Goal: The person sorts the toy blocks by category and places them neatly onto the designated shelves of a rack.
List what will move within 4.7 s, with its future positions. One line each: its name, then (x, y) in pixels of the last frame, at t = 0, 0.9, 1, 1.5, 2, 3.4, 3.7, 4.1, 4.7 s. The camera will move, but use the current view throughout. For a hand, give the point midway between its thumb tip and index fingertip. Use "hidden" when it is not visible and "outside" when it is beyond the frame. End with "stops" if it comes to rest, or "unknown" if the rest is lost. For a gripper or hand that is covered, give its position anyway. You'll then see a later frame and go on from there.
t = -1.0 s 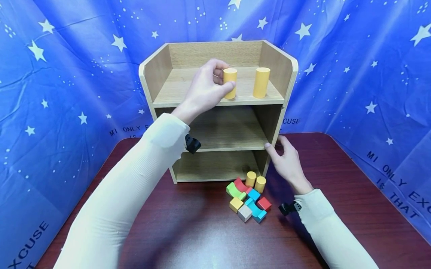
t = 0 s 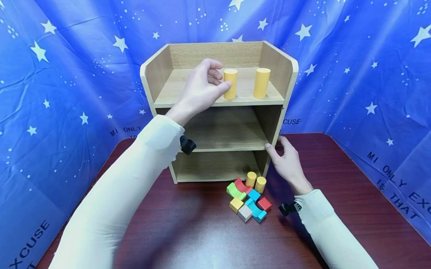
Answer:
left hand: (229, 75) (216, 83) (215, 86) (208, 93) (207, 108) (224, 147) (229, 154) (236, 161) (243, 169)

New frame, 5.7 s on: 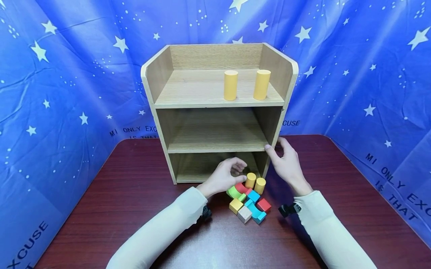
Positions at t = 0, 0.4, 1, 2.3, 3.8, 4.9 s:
yellow cylinder block: (251, 180) (251, 180) (251, 180) (251, 181) (249, 175) (244, 174)
left hand: (250, 173) (251, 173) (254, 176) (256, 182) (255, 176) (249, 174)

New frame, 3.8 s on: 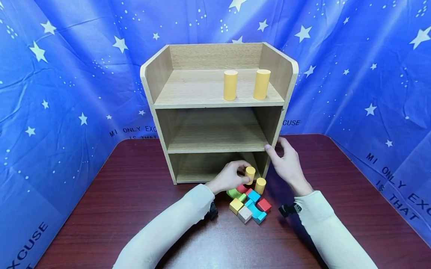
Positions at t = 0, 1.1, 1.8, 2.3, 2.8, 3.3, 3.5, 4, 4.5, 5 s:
yellow cylinder block: (249, 176) (244, 175) (238, 175) (235, 175) (232, 174) (227, 172) (225, 171) (221, 167) (213, 159) (206, 148)
left hand: (255, 176) (249, 174) (244, 174) (240, 174) (237, 173) (232, 171) (230, 170) (226, 165) (218, 157) (211, 146)

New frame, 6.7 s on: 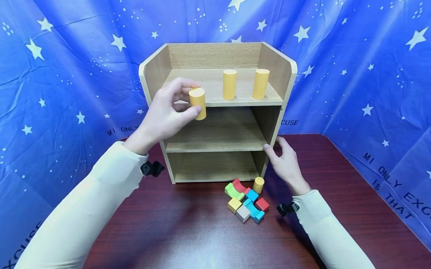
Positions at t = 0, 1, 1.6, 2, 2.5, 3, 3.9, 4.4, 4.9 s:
yellow cylinder block: (197, 104) (202, 86) (203, 86) stops
left hand: (202, 98) (205, 78) (206, 78) (207, 77) (207, 77) (208, 77) (199, 81) (196, 88) (197, 102)

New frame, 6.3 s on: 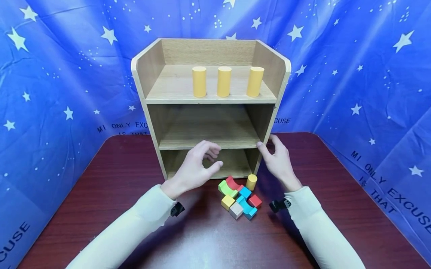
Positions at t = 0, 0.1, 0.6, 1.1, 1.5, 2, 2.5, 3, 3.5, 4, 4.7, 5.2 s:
left hand: (224, 158) (226, 160) (234, 165) (239, 168) (241, 170) (244, 173) (248, 176) (252, 179) (255, 179) (258, 179) (258, 182) (257, 183)

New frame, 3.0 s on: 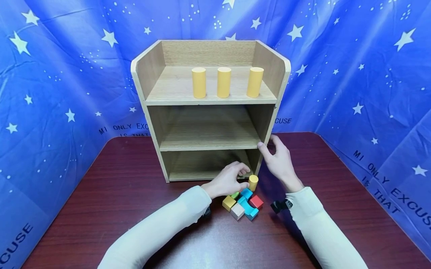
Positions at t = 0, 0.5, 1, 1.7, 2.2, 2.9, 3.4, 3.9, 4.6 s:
yellow cylinder block: (253, 183) (253, 183) (252, 182) (253, 183) (252, 183) (253, 177) (245, 172) (240, 172) (227, 173)
left hand: (253, 179) (256, 180) (259, 180) (259, 182) (258, 184) (258, 179) (251, 173) (246, 172) (233, 172)

